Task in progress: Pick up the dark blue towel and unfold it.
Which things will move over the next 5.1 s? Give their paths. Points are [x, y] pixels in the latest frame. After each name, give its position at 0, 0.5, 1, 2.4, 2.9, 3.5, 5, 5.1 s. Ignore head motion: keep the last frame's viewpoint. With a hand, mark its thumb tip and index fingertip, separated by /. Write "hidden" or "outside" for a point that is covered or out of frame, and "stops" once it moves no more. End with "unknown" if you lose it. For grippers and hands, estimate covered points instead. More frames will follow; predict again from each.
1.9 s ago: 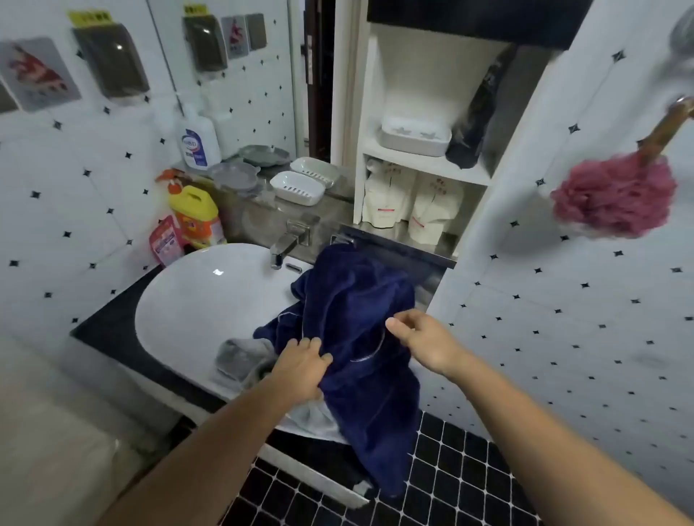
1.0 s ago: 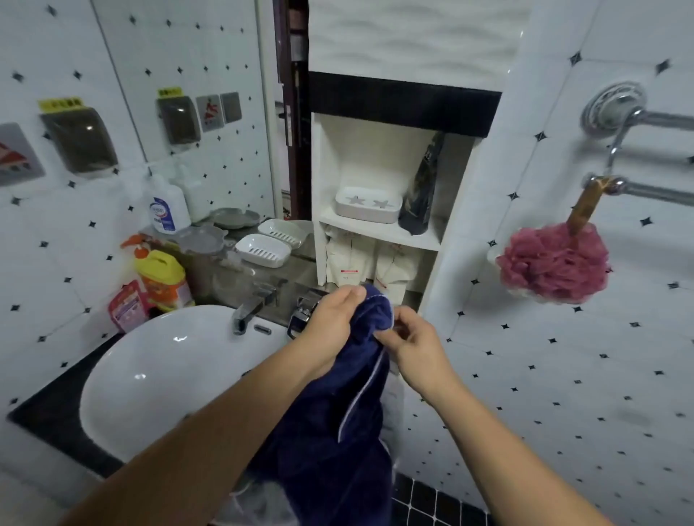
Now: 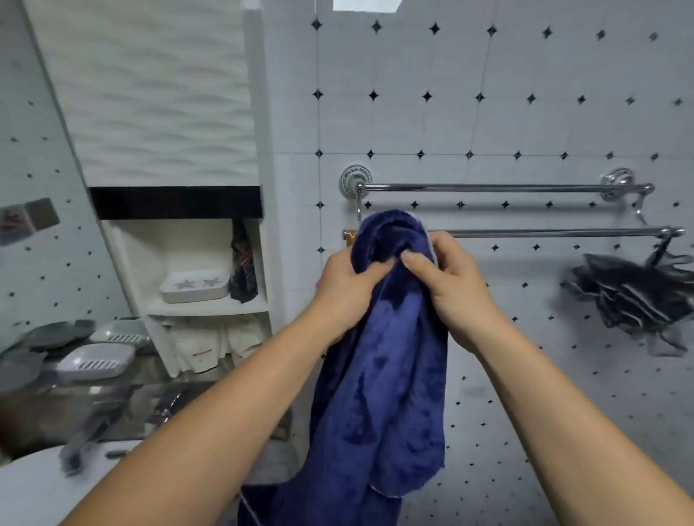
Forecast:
dark blue towel with white trim: [374, 385] [455, 370] [447, 399] [470, 344] [456, 432] [508, 442] [493, 435] [488, 439]
left hand: [396, 257]/[397, 256] [417, 243]/[424, 239] [454, 283]/[465, 287] [484, 190]/[473, 196] [441, 247]/[430, 262] [479, 345]/[493, 345] [458, 326]/[472, 344] [471, 330]/[476, 343]
right hand: [403, 254]/[404, 250] [543, 386]/[555, 399] [472, 373]/[470, 371] [479, 435]/[475, 434] [508, 423]/[507, 420] [490, 366]/[510, 311] [488, 341]/[498, 339] [480, 337]/[492, 336]

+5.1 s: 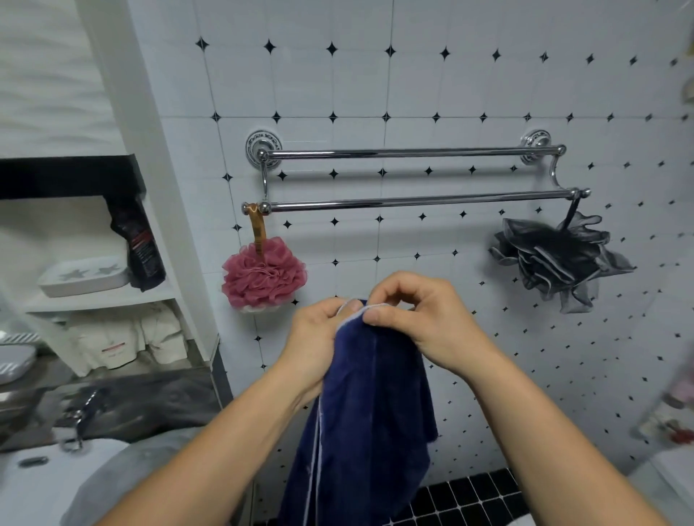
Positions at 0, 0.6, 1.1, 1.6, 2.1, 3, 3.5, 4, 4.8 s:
dark blue towel with white trim: [369, 418] [401, 425] [401, 419] [380, 423] [388, 428] [402, 408] [411, 387] [419, 399] [409, 400]
left hand: [363, 305]/[369, 319] [396, 329]/[378, 293] [373, 320]/[376, 320] [361, 296]/[356, 293] [304, 309]/[320, 312] [362, 314]/[348, 304] [339, 343]/[329, 323] [338, 377]/[328, 381] [316, 326]/[316, 331]
right hand: [364, 313]/[372, 311] [384, 304]/[391, 313] [390, 310]/[396, 315] [392, 388]/[386, 376] [407, 381]/[412, 385] [485, 392]/[494, 388] [486, 324]/[485, 321] [480, 325]/[471, 319] [479, 340]/[467, 334]

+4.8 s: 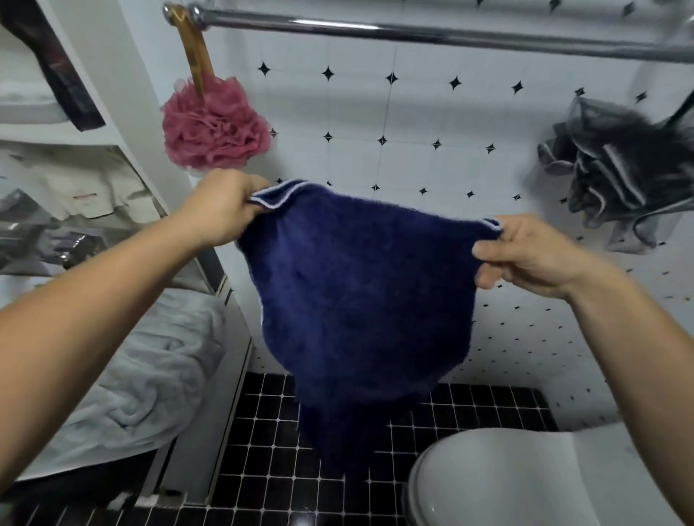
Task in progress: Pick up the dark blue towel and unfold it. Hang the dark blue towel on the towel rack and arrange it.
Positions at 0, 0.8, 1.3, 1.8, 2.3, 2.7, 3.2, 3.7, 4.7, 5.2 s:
dark blue towel with white trim: [358, 309] [365, 311] [349, 299] [362, 304] [361, 296] [360, 307] [352, 328] [415, 238] [422, 25] [430, 30]
left hand: [267, 205]/[266, 211] [276, 246]/[279, 251] [266, 203]/[257, 195] [268, 206]/[265, 198] [264, 200]/[257, 190] [262, 204]/[256, 195] [269, 208]/[271, 195] [302, 155]/[296, 153] outside outside
right hand: [466, 259]/[455, 249] [481, 241]/[475, 238] [486, 234]/[481, 226] [498, 226]/[492, 215] [491, 221]/[486, 210] [482, 231]/[485, 222] [500, 238]/[498, 230] [539, 146]/[532, 145] outside outside

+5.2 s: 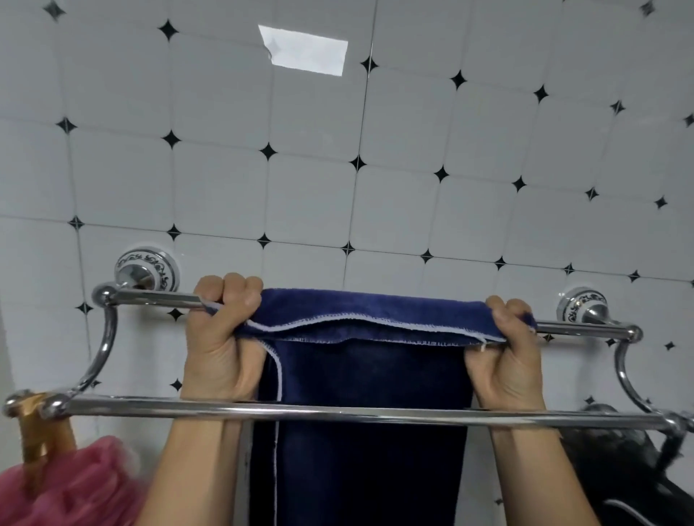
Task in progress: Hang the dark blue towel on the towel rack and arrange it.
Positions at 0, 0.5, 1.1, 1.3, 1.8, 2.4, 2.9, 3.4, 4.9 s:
dark blue towel with white trim: [367, 396] [355, 433] [360, 441] [355, 438] [348, 432] [341, 435] [343, 490] outside [356, 478]
left hand: [270, 300]/[212, 310] [250, 307]/[222, 317] [244, 305]/[235, 326] [245, 319]/[239, 310] [237, 467]/[238, 459] outside outside [135, 356]/[150, 365] [241, 335]/[242, 329]
right hand: [486, 309]/[515, 323] [512, 322]/[492, 342] [503, 326]/[496, 349] [493, 340]/[490, 358] [475, 473]/[487, 505] outside outside [514, 370]/[509, 364] [498, 353]/[515, 352]

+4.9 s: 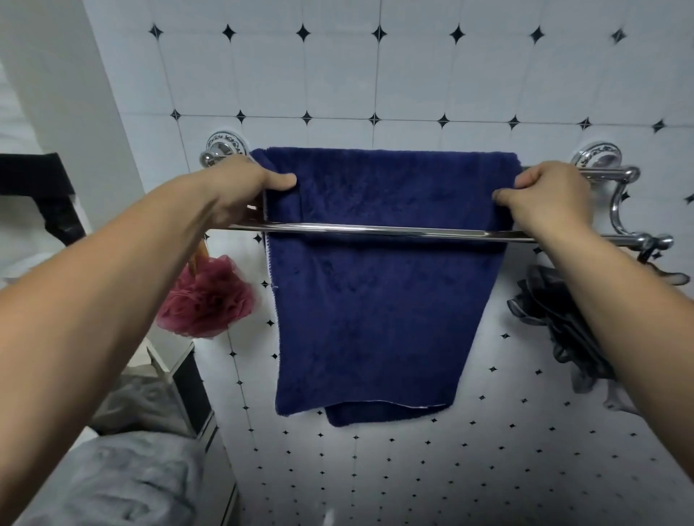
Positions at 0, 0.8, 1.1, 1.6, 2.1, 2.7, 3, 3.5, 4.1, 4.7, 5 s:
dark blue towel with white trim: [380, 277] [386, 280] [379, 288] [397, 287] [399, 280] [402, 270] [401, 275] [396, 277] [386, 271] [387, 277] [387, 281]
left hand: [297, 180]/[297, 182] [285, 223]/[256, 212] [258, 176]/[270, 188] [271, 198]/[269, 195] [293, 195]/[276, 206] [322, 301]/[302, 285] [314, 318]/[289, 339] [301, 382]/[322, 361] [298, 400]/[304, 409] [296, 406]/[300, 415] [303, 420]/[306, 419]
right hand: [493, 191]/[508, 190] [507, 230]/[525, 230] [514, 186]/[532, 180] [536, 141]/[530, 132] [542, 166]/[558, 151] [470, 317]/[491, 298] [473, 328]/[478, 315] [420, 392]/[444, 402] [315, 431]/[326, 431] [327, 400]/[336, 407] [297, 408]/[316, 415]

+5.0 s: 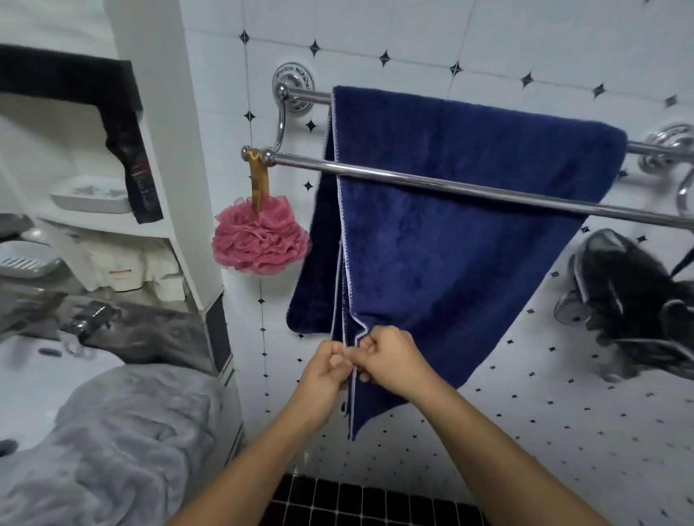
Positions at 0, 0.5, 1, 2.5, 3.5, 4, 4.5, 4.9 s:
dark blue towel with white trim: [445, 239] [437, 253] [416, 246] [445, 245] [450, 245] [458, 243] [453, 247] [457, 238]
left hand: [347, 361]/[350, 361] [348, 360]/[350, 352] [342, 348]/[334, 342] [322, 229]/[327, 231] [364, 87]/[361, 89] [371, 105]/[370, 108] [393, 81]/[352, 101] [369, 127]/[362, 112]
right hand: [346, 349]/[362, 358] [371, 113]/[356, 105] [354, 132]/[339, 118] [468, 110]/[467, 113] [571, 103]/[552, 94] [600, 128]/[588, 117] [612, 123]/[609, 114] [600, 152]/[625, 157]

